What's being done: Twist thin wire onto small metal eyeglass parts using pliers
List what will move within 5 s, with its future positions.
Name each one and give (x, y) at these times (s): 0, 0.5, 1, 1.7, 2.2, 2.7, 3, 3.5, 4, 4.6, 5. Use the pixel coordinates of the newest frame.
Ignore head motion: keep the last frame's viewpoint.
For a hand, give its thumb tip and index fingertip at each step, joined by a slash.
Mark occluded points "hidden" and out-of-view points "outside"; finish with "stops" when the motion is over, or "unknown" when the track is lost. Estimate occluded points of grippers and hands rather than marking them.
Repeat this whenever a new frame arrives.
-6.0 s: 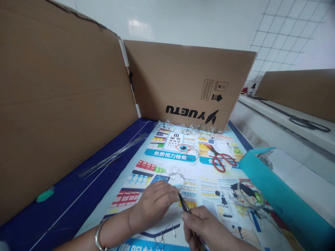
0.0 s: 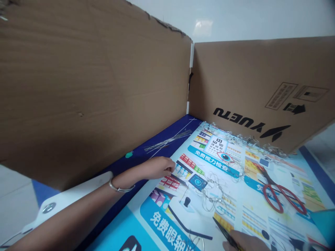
yellow-handled pliers: hidden hidden hidden (252, 214) (262, 207) (251, 202) (259, 201) (262, 202) (263, 203) (255, 202) (242, 205)
short bent wire piece: hidden hidden hidden (224, 196) (247, 188) (240, 187) (241, 196) (242, 192) (244, 192) (233, 175) (230, 179)

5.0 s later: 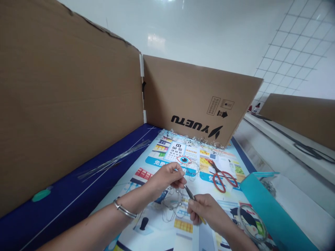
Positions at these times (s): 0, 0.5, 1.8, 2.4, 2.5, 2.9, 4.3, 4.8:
yellow-handled pliers: (192, 198) (191, 200) (189, 223) (190, 204) (193, 200) (194, 197) (193, 197) (192, 199)
short bent wire piece: (181, 178) (182, 181) (178, 199) (177, 188) (178, 188) (180, 189) (179, 193) (179, 192)
left hand: (185, 172)/(182, 175) (187, 176)/(183, 178) (185, 197)/(182, 198) (183, 177)/(182, 180) (183, 176)/(182, 178) (185, 179)/(184, 183) (186, 184)/(186, 189) (187, 182)/(184, 188)
right hand: (190, 200)/(189, 213) (189, 203)/(189, 216) (193, 216)/(182, 250) (186, 207)/(191, 214) (190, 202)/(195, 204) (198, 197)/(197, 189) (200, 197)/(195, 190) (197, 199)/(196, 194)

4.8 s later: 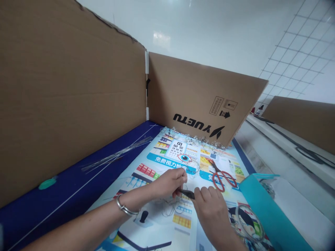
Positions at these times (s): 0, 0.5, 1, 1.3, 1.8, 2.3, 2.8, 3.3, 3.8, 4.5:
yellow-handled pliers: (192, 195) (190, 205) (194, 196) (195, 194) (194, 197) (197, 189) (194, 188) (191, 183) (191, 185) (191, 187)
beaded wire ring with loops: (171, 202) (171, 202) (171, 202) (171, 202) (171, 202) (171, 202) (171, 202) (175, 192) (179, 198) (178, 200)
short bent wire piece: (180, 188) (182, 194) (182, 181) (184, 180) (183, 185) hidden hidden hidden hidden hidden
left hand: (188, 178)/(184, 184) (185, 191)/(186, 192) (182, 176)/(185, 182) (183, 179)/(188, 182) (184, 182)/(186, 185) (174, 168)/(174, 173) (169, 180)/(169, 182) (172, 185)/(173, 187) (174, 192)/(173, 196) (173, 203)/(170, 198)
right hand: (196, 196)/(196, 191) (189, 208)/(194, 213) (190, 198)/(197, 209) (191, 195)/(200, 206) (189, 198)/(199, 207) (194, 190)/(198, 194) (192, 189)/(195, 190) (191, 185)/(194, 186) (191, 187)/(194, 187) (191, 188)/(194, 189)

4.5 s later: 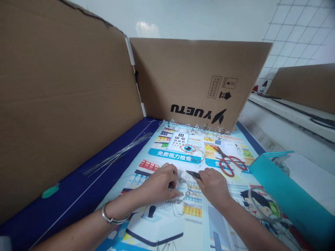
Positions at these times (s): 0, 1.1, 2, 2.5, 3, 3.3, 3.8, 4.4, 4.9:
yellow-handled pliers: (197, 176) (197, 177) (198, 176) (198, 176) (197, 176) (199, 177) (199, 178) (196, 181) (193, 183)
beaded wire ring with loops: (180, 191) (179, 195) (174, 196) (174, 196) (179, 197) (176, 196) (178, 198) (178, 197) (177, 196)
left hand: (179, 194)/(175, 190) (174, 185)/(176, 187) (167, 183)/(179, 187) (160, 188)/(174, 199) (168, 196)/(184, 205) (174, 184)/(175, 185) (175, 195)/(175, 195) (171, 184)/(173, 186) (172, 182)/(174, 185)

